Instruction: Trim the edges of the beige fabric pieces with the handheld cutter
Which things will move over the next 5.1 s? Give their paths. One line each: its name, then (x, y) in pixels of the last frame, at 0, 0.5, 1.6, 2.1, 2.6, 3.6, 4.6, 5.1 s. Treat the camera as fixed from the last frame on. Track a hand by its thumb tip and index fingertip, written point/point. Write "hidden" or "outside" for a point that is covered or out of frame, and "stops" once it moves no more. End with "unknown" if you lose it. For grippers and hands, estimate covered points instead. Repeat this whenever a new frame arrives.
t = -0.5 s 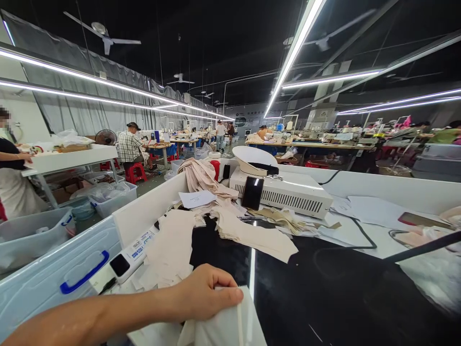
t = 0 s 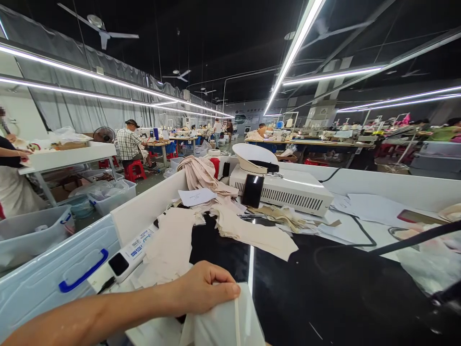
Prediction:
black handheld electric cutter: (443, 312) (443, 312) (443, 312) (443, 312) (430, 284) (298, 288) (269, 279) (264, 279)
pale fabric piece with template: (223, 320) (221, 273) (237, 294) (241, 295) (245, 304) (243, 302) (244, 298) (243, 298)
left hand: (239, 290)/(227, 301) (234, 251)/(232, 258) (242, 342)/(240, 321) (243, 345)/(247, 330) outside/(251, 341) outside outside outside

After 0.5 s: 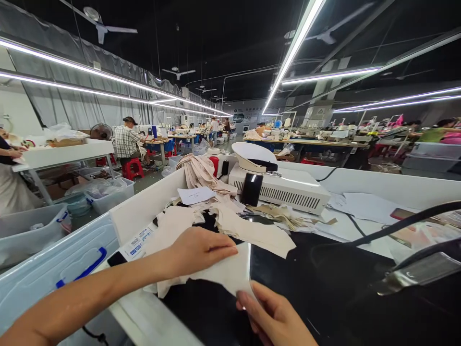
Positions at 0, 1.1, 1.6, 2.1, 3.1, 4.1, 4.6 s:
black handheld electric cutter: (421, 279) (421, 279) (421, 279) (432, 283) (293, 281) (264, 273) (258, 274)
pale fabric piece with template: (220, 271) (236, 291) (239, 292) (244, 302) (242, 300) (242, 296) (242, 296)
left hand: (233, 249)/(231, 256) (241, 339)/(238, 318) (242, 341)/(245, 326) outside/(249, 337) outside outside outside
right hand: (234, 284)/(235, 312) (286, 303)/(252, 283) unknown

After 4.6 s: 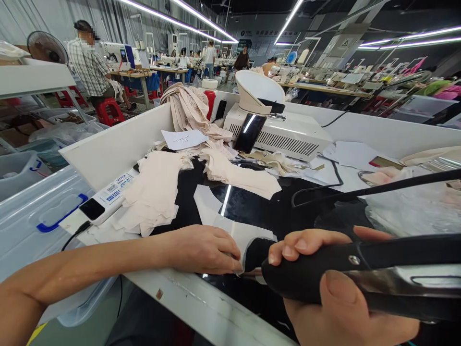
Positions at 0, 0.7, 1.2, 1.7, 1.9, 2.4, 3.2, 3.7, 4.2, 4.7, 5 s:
black handheld electric cutter: (375, 276) (364, 273) (374, 269) (373, 267) (372, 265) (377, 261) hidden hidden hidden hidden outside
pale fabric piece with template: (226, 227) (225, 227) (224, 227) (224, 226) (224, 226) (225, 227) (220, 254) (212, 250) stops
left hand: (236, 271)/(239, 271) (233, 273)/(236, 270) (231, 271)/(236, 270) (234, 272)/(236, 270) (234, 271)/(236, 269) (235, 271)/(240, 268) (234, 284)/(236, 283) (254, 277)/(258, 270) (248, 272)/(253, 264) stops
right hand: (309, 246)/(352, 229) (312, 248)/(355, 227) (319, 243)/(364, 225) (312, 243)/(356, 224) (305, 237)/(346, 223) (308, 234)/(342, 220) (372, 227)/(416, 218) (360, 237)/(400, 231) (350, 234)/(396, 235) (363, 239)/(403, 231) (359, 231)/(399, 230)

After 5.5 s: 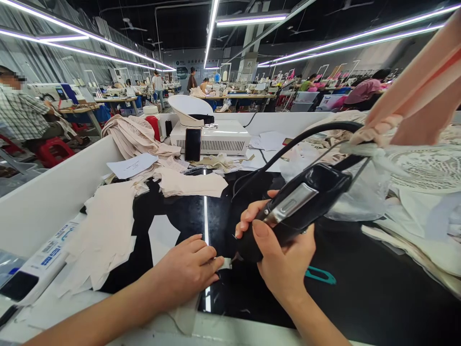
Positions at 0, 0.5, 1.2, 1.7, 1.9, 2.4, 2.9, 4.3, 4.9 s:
left hand: (221, 274)/(222, 262) (226, 281)/(228, 265) (225, 279)/(225, 265) (225, 279)/(224, 265) (224, 278)/(225, 264) (220, 277)/(223, 268) (216, 278)/(213, 269) stops
right hand: (249, 212)/(271, 197) (246, 211)/(270, 196) (249, 204)/(270, 192) (252, 206)/(273, 192) (251, 209)/(271, 196) (250, 206)/(272, 194) (245, 204)/(272, 192) (244, 202)/(269, 192) (240, 216)/(262, 200)

